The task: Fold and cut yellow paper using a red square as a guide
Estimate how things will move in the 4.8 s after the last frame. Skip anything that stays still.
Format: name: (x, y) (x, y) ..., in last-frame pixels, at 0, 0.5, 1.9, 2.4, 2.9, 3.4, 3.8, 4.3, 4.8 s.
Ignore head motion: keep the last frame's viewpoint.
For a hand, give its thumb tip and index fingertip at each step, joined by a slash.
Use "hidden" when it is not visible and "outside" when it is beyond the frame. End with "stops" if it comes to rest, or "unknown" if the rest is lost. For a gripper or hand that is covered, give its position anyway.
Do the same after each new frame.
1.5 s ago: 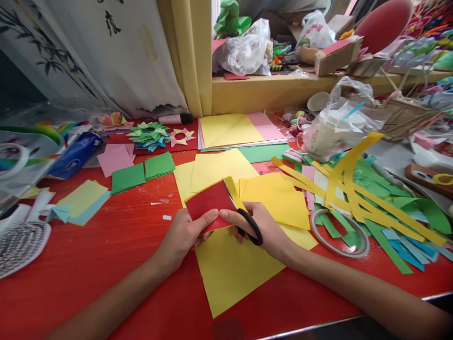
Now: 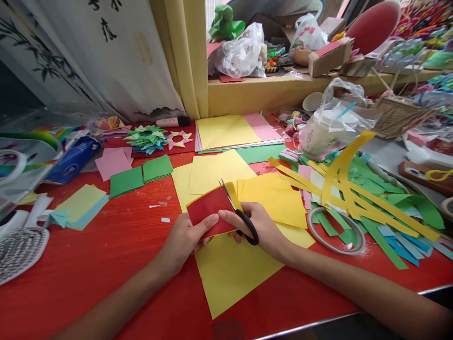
red paper square: (212, 211) (212, 211) (212, 211) (213, 218) (220, 233) (215, 202) (197, 202) (185, 197) (187, 198)
black-handled scissors: (238, 212) (238, 213) (349, 148) (250, 194) (246, 200) (252, 195) (248, 198) (245, 217) (245, 220)
golden yellow paper square: (211, 192) (212, 191) (205, 194) (208, 196) (222, 206) (219, 197) (216, 190) (203, 182) (205, 183)
short yellow paper strip: (234, 196) (233, 196) hidden (320, 172) stops
left hand: (221, 215)/(209, 233) (220, 216)/(207, 234) (216, 217)/(206, 233) (219, 222)/(209, 237) (225, 231)/(222, 235) (218, 221)/(218, 222) (210, 209)/(214, 218) (201, 203)/(204, 205) unknown
right hand: (222, 215)/(238, 230) (222, 215)/(241, 237) (376, 127)/(342, 157) (241, 209)/(235, 189) (237, 218)/(235, 205) (237, 209)/(239, 192) (235, 211)/(236, 207) (232, 233)/(232, 230) (229, 236)/(229, 231)

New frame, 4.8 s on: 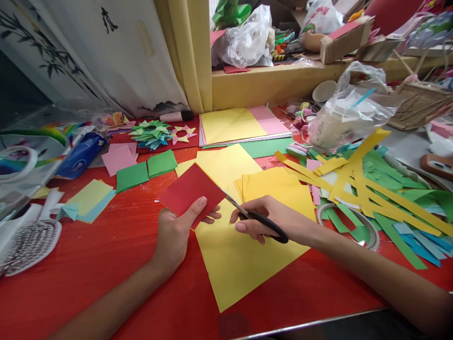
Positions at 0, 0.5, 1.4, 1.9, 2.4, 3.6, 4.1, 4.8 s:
red paper square: (191, 193) (193, 194) (193, 194) (196, 196) (198, 198) (202, 203) (205, 205) (207, 206)
right hand: (234, 231)/(233, 227) (234, 228)/(237, 230) (235, 225)/(236, 232) (231, 226)/(235, 232) (229, 225)/(239, 231) (228, 226)/(239, 230) (228, 227)/(246, 229) (228, 227)/(252, 229)

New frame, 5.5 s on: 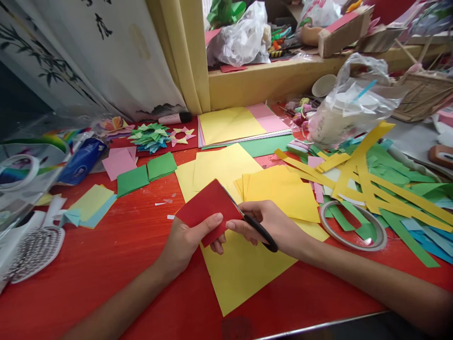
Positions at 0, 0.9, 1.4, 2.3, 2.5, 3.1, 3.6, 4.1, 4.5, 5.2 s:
red paper square: (210, 211) (212, 213) (213, 215) (216, 218) (216, 219) (216, 218) (214, 214) (200, 202) (215, 214) (223, 196)
black-handled scissors: (248, 219) (249, 218) (247, 218) (249, 220) (249, 220) (250, 217) (264, 180) (277, 175) stops
left hand: (221, 216)/(223, 233) (224, 218)/(225, 239) (226, 219)/(228, 238) (231, 224)/(233, 237) (231, 224)/(232, 239) (231, 224)/(230, 242) (226, 219)/(224, 234) (212, 206)/(215, 216) (228, 218)/(227, 230) (213, 204)/(209, 197)
right hand: (229, 231)/(254, 229) (229, 227)/(251, 230) (229, 226)/(252, 230) (230, 227)/(253, 232) (231, 229)/(254, 233) (231, 225)/(255, 231) (251, 186)/(254, 167) (279, 183)/(273, 165) (236, 213)/(236, 219) (237, 196)/(242, 205)

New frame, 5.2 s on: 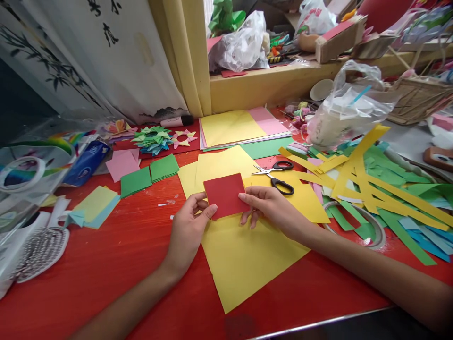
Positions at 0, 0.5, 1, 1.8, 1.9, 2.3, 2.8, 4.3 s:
red paper square: (226, 196) (226, 197) (227, 200) (229, 197) (228, 193) (217, 187) (219, 202) (217, 214)
golden yellow paper square: hidden hidden hidden (239, 212) (235, 210) (231, 203) (242, 172) (207, 179)
left hand: (216, 205)/(212, 197) (212, 201)/(201, 179) (229, 221)/(220, 183) (223, 213)/(223, 192) (217, 207)/(225, 200) (207, 195)/(212, 187) (199, 197)/(212, 187) (200, 190)/(197, 198)
right hand: (239, 196)/(244, 205) (240, 196)/(244, 204) (240, 198)/(244, 206) (244, 189)/(242, 205) (245, 187)/(243, 204) (239, 199)/(239, 199) (257, 179)/(253, 181) (254, 183)/(255, 189)

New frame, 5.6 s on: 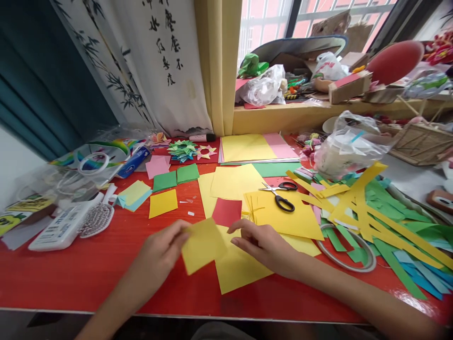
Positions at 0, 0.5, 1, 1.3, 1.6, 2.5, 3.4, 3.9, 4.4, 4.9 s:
pale yellow paper square: (203, 246) (126, 241) (184, 232) (208, 254) (231, 260) (251, 259) (228, 245) (125, 258) stops
left hand: (192, 234)/(195, 240) (118, 237)/(115, 238) (149, 284)/(174, 263) (191, 299)/(204, 286) (213, 248)/(207, 236) (260, 255)/(260, 238) (207, 224)/(210, 209) (122, 241)/(120, 232) (253, 221)/(251, 212) (253, 210)/(251, 214)
right hand: (234, 243)/(239, 249) outside/(279, 338) (249, 270)/(227, 240) (239, 263)/(224, 253) (244, 236)/(251, 249) (245, 276)/(230, 230) (251, 245)/(242, 207) (288, 196)/(276, 186) (299, 179)/(289, 176) (261, 214)/(253, 210)

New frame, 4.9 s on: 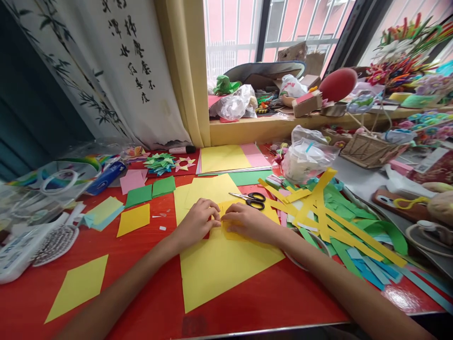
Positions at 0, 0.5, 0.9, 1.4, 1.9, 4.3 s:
red paper square: (207, 233) (207, 233) (207, 233) (201, 233) (152, 197) (80, 173)
thin yellow paper trimmings: (221, 221) (223, 217) (234, 217) hidden hidden hidden
left hand: (221, 222)/(219, 226) (222, 213)/(219, 216) (217, 215)/(222, 214) (203, 220)/(199, 220) (144, 187)/(143, 190) (135, 156)/(138, 153)
right hand: (229, 225)/(223, 222) (223, 222)/(222, 231) (234, 212)/(229, 220) unknown

